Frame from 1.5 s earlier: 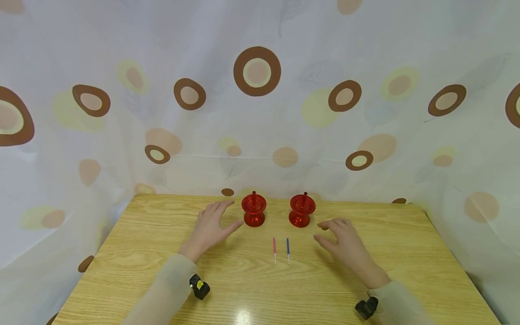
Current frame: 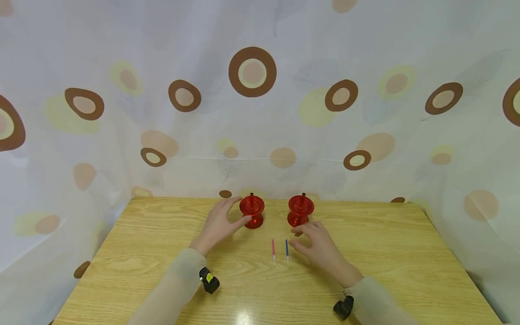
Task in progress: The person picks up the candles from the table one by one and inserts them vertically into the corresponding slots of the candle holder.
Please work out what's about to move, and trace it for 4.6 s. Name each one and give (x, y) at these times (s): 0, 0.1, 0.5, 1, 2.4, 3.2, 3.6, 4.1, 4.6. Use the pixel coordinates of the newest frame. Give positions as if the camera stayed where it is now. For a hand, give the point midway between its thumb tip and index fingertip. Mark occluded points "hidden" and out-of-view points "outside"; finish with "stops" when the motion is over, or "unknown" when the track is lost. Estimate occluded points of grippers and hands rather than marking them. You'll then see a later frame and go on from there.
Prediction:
small pink candle: (273, 250) (273, 250) (273, 250) (273, 250) (272, 248) (270, 249) (269, 246) (268, 232) (265, 221)
right hand: (295, 234) (294, 235) (288, 238) (284, 242) (280, 251) (280, 252) (280, 248) (276, 236) (273, 226)

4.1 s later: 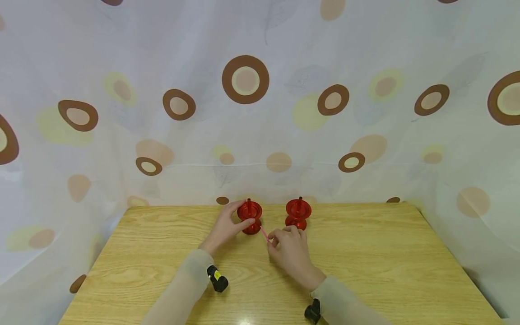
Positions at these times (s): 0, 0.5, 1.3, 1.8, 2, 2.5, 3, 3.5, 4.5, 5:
small pink candle: (266, 237) (263, 226) (258, 212) (255, 208) (254, 203) (251, 197) (250, 190) (249, 187) (249, 191) (249, 192)
right hand: (275, 240) (271, 230) (264, 213) (261, 206) (258, 203) (256, 196) (255, 190) stops

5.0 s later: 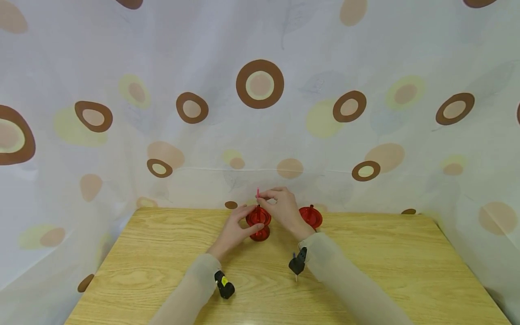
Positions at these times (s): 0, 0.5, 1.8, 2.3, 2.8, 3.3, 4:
right hand: (264, 197) (264, 198) (264, 201) (264, 201) (264, 201) (267, 200) (277, 205)

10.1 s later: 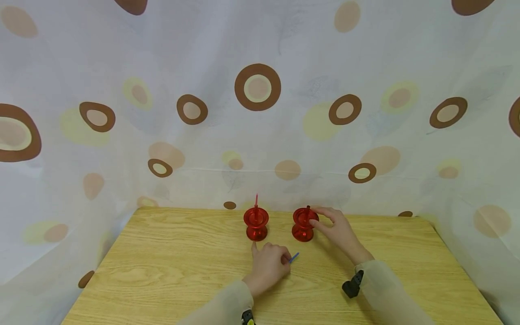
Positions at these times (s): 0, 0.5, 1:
small blue candle: (292, 259) (294, 251) (295, 240)
left hand: (292, 259) (297, 251) (298, 243)

